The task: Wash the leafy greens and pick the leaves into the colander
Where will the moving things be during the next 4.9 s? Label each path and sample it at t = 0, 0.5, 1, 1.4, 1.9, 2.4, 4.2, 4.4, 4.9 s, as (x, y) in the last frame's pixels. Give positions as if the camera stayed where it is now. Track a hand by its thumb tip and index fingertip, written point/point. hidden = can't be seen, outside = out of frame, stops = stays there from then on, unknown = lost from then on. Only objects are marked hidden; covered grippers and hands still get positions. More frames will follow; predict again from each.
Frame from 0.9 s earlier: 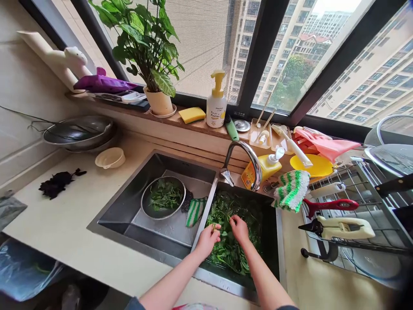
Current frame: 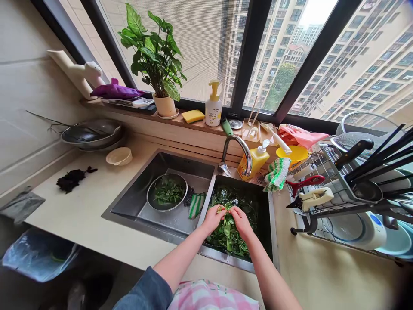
leafy green sprig: (226, 217) (225, 222) (223, 217) (222, 218) (222, 219) (203, 223) hidden hidden hidden
left hand: (227, 212)/(227, 213) (222, 207)/(220, 210) (223, 212)/(222, 213) (221, 210)/(219, 211) (220, 215)/(217, 214) (204, 216)/(202, 220) unknown
right hand: (231, 209)/(231, 215) (239, 212)/(238, 213) (228, 217)/(228, 221) (231, 215)/(229, 221) (230, 220)/(230, 223) (235, 220)/(233, 222) (215, 229)/(220, 223) (232, 226)/(233, 220) (236, 215)/(234, 215)

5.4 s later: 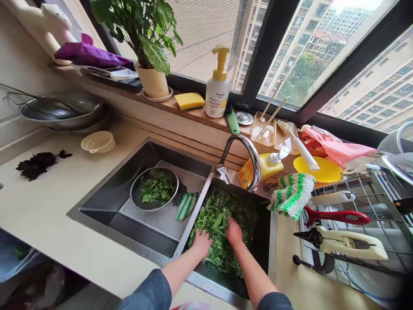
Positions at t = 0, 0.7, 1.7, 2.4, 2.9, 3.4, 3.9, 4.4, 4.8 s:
leafy green sprig: hidden (221, 242) (218, 243) (222, 245) (219, 250) stops
left hand: (212, 252)/(217, 243) (218, 236)/(214, 237) (217, 237)/(212, 238) (215, 243)/(210, 241) (219, 242)/(213, 239) (214, 241)/(209, 237) (221, 250)/(214, 250) (218, 247)/(213, 248) (221, 251)/(216, 250)
right hand: (232, 226)/(231, 221) (232, 244)/(233, 238) (224, 253)/(222, 254) (241, 240)/(237, 241) (224, 250)/(220, 253) (227, 245)/(222, 244) (223, 246)/(223, 253) (227, 241)/(224, 245) (221, 244)/(221, 248)

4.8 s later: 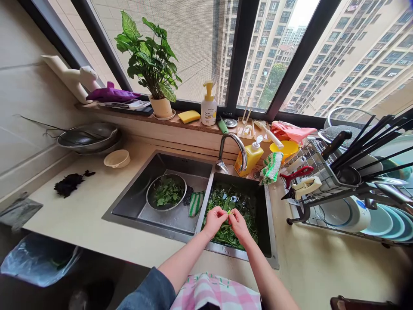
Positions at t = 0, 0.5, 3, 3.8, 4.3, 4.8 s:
leafy green sprig: (228, 216) (240, 226) hidden hidden hidden hidden
left hand: (230, 215)/(226, 216) (202, 213)/(201, 210) (226, 222)/(226, 220) (226, 203)/(225, 203) (225, 208)/(226, 209) (225, 204)/(222, 207)
right hand: (229, 213)/(230, 217) (241, 213)/(240, 213) (229, 199)/(227, 198) (228, 208)/(227, 212) (232, 205)/(230, 208) (225, 208)/(224, 210)

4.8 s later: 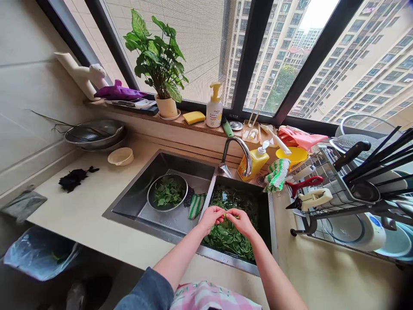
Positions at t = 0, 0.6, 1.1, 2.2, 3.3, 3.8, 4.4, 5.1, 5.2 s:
leafy green sprig: (225, 215) (223, 221) (226, 221) (228, 222) (227, 227) (226, 226) (215, 232) (226, 226) (225, 225)
left hand: (226, 210)/(224, 213) (225, 209)/(221, 212) (223, 211)/(221, 213) (221, 209)/(220, 212) (225, 215)/(223, 217) (225, 222)/(225, 223) (219, 232)/(220, 228) (225, 213)/(224, 219) (224, 214)/(222, 219)
right hand: (227, 215)/(225, 217) (225, 215)/(225, 218) (232, 222)/(231, 224) (230, 212)/(229, 214) (232, 221)/(233, 225) (227, 226)/(226, 229) (225, 211)/(225, 211) (230, 226)/(228, 228) (230, 226)/(227, 227)

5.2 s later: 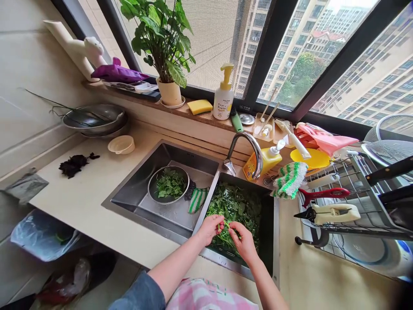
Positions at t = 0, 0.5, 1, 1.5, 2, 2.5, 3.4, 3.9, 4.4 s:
leafy green sprig: (226, 228) (232, 235) (228, 229) (228, 232) (234, 230) (227, 235) (229, 233) stops
left hand: (226, 216)/(223, 220) (225, 219)/(225, 222) (228, 222)/(226, 222) (226, 229)/(227, 230) (226, 222)/(224, 226) (229, 225)/(228, 225) (225, 223)/(223, 221) (224, 226)/(228, 226) (220, 229)/(221, 228)
right hand: (231, 230)/(228, 231) (239, 224)/(236, 230) (231, 225)/(230, 229) (228, 229)/(228, 232) (239, 220)/(237, 219) (230, 224)/(231, 228) (240, 222)/(238, 220) (231, 228)/(229, 225) (243, 224)/(241, 222)

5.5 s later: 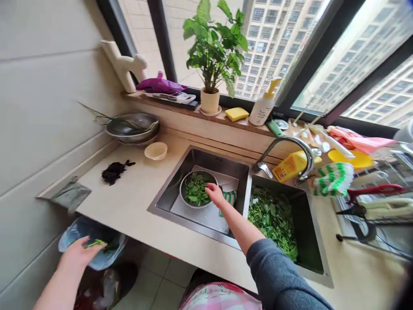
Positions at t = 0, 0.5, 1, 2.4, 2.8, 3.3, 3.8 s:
leafy green sprig: hidden hidden hidden (287, 238) (283, 233) (284, 230) (280, 226)
right hand: (206, 189)/(208, 185) (266, 242)/(267, 237) (269, 237)/(270, 233) (294, 221)/(286, 217) (287, 226)/(281, 225) (285, 219)/(284, 224) (280, 227)/(279, 231)

